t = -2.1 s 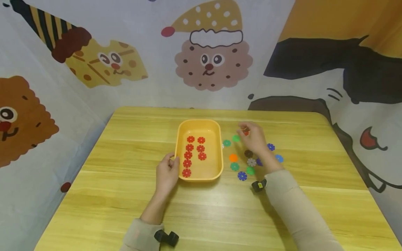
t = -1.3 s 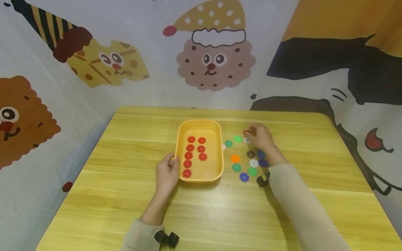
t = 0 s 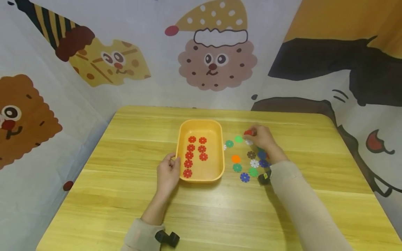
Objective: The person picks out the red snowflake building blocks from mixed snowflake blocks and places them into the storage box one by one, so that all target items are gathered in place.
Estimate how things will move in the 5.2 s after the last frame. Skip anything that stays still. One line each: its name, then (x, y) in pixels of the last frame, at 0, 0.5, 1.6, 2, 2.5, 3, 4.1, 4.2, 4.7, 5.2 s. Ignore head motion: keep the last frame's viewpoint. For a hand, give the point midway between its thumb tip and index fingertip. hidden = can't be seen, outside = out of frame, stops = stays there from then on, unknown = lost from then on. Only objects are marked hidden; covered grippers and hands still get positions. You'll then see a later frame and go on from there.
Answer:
red snowflake block: (249, 132) (243, 133) (225, 138) (218, 141) (211, 145) (201, 153) (201, 163) stops
right hand: (248, 134) (243, 134) (224, 139) (217, 142) (209, 146) (199, 156) (203, 161) (203, 161) (203, 158) (220, 144)

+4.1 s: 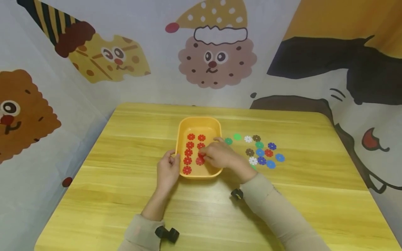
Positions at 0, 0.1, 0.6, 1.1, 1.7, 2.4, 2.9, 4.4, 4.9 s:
red snowflake block: (269, 153) (269, 153) (269, 153) (269, 153) (269, 153) hidden hidden (268, 151) (258, 147)
right hand: (203, 158) (202, 158) (202, 155) (219, 141) (234, 142) (249, 145) (261, 147) (267, 154) (256, 149)

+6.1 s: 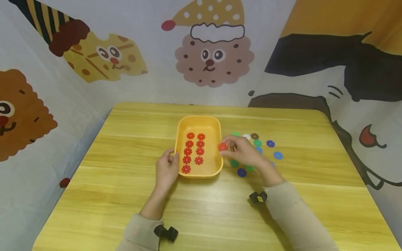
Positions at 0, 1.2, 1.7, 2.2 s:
red snowflake block: (223, 146) (198, 161) (199, 169) (198, 169)
right hand: (221, 149) (197, 165) (196, 165) (223, 141)

